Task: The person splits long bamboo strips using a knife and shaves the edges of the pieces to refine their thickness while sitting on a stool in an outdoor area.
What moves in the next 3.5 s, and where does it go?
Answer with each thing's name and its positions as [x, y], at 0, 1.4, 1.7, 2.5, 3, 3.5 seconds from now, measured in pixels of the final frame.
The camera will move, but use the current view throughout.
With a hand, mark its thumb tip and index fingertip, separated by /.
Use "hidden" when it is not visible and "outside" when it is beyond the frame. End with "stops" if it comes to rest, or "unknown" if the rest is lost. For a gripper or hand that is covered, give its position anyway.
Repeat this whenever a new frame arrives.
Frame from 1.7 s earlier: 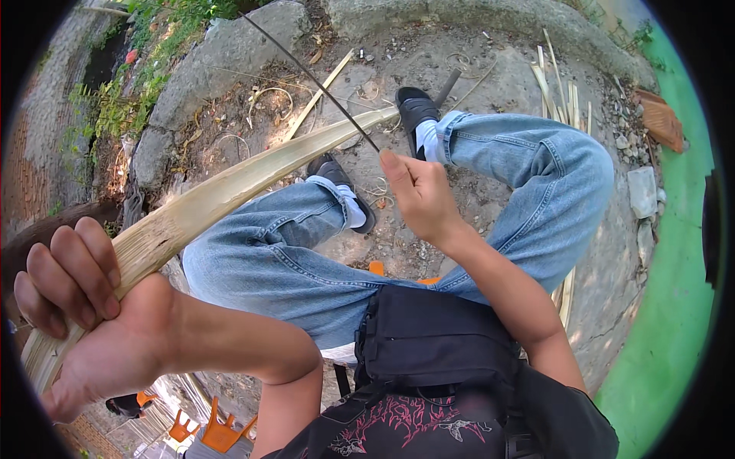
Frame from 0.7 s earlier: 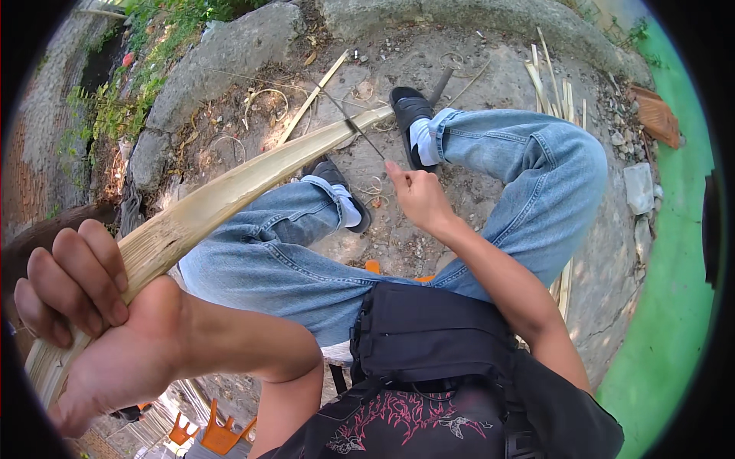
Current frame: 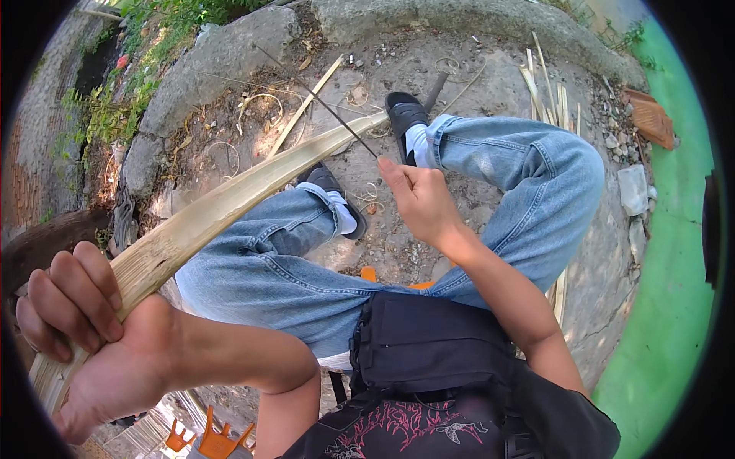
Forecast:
long wide bamboo strip: [230, 200] [159, 245] [124, 259] [159, 261] [205, 219] [236, 213]
long knife with wooden handle: [341, 122] [386, 138] [371, 139] [396, 133] [380, 146] [378, 158]
right hand: [386, 161]/[404, 197] [401, 157]/[413, 188] [398, 164]/[418, 194] [405, 167]/[421, 188] [397, 169]/[411, 202] [390, 173]/[402, 200]

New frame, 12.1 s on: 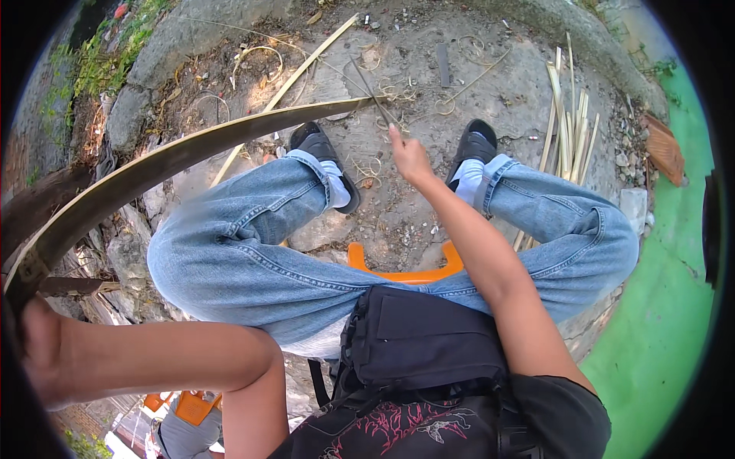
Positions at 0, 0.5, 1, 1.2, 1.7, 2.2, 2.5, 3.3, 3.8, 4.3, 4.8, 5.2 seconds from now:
long wide bamboo strip: hidden hidden [187, 151] [174, 158] [161, 233] [188, 207] [190, 207] [201, 196] [206, 190] [211, 188] [216, 185] [208, 198]
long knife with wooden handle: [379, 106] [395, 122] [398, 122] [402, 121] [347, 147] [368, 135] [335, 133] [351, 120] [342, 125] [342, 118] [353, 107] [339, 118]
right hand: [389, 129]/[400, 155] [405, 134]/[414, 157] [408, 133]/[418, 161] [413, 132]/[430, 155] [380, 183]/[400, 217] [388, 164]/[396, 187] [367, 162]/[378, 191] [371, 148]/[379, 179] [367, 148]/[376, 180] [365, 138]/[377, 170] [373, 133]/[382, 162] [363, 136]/[374, 166]

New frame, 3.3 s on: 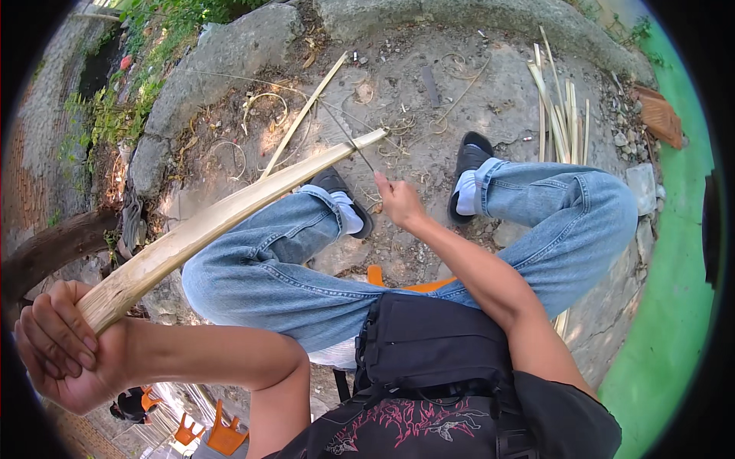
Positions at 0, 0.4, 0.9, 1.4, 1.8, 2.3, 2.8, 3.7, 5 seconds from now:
long wide bamboo strip: [230, 211] [233, 208] [238, 208] [241, 205] [235, 215] [225, 210] [228, 204] [237, 195] [225, 200]
long knife with wooden handle: [357, 149] [349, 154] [349, 148] [358, 137] [346, 149] [357, 152] [356, 151] [390, 148] [397, 158]
right hand: [378, 172]/[389, 200] [373, 173]/[386, 201] [372, 164]/[386, 192] [378, 158]/[391, 185] [369, 162]/[384, 189] [381, 171]/[398, 198] [386, 167]/[403, 186] [409, 165]/[424, 184] [405, 173]/[414, 193]

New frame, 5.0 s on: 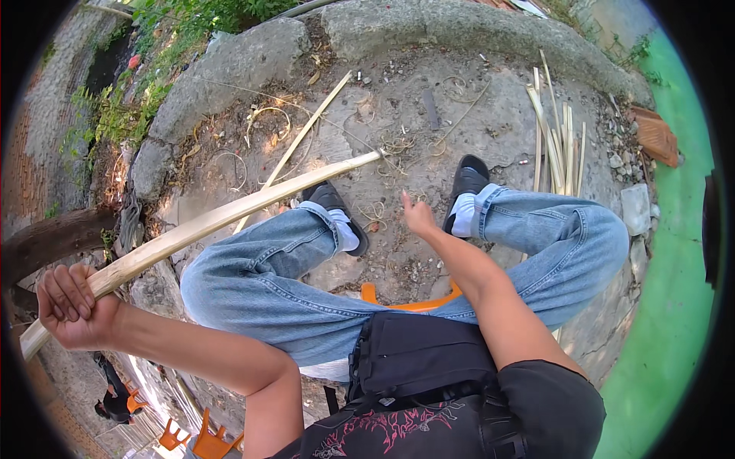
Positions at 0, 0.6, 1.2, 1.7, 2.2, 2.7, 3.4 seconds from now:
long wide bamboo strip: [227, 213] [235, 208] [223, 220] [188, 212] [354, 102] [421, 105] [347, 57]
long knife with wooden handle: [394, 178] [388, 178] [401, 178] [409, 118] [579, 97] [614, 107] [622, 70]
left hand: [40, 282]/[59, 315] [41, 280]/[57, 311] [42, 309]/[60, 336] unknown
right hand: [402, 192]/[410, 212] [403, 196]/[411, 213] [415, 191]/[429, 208] [405, 133]/[410, 160] [549, 86]/[534, 86] [566, 85]/[560, 89] [556, 66]/[537, 57]

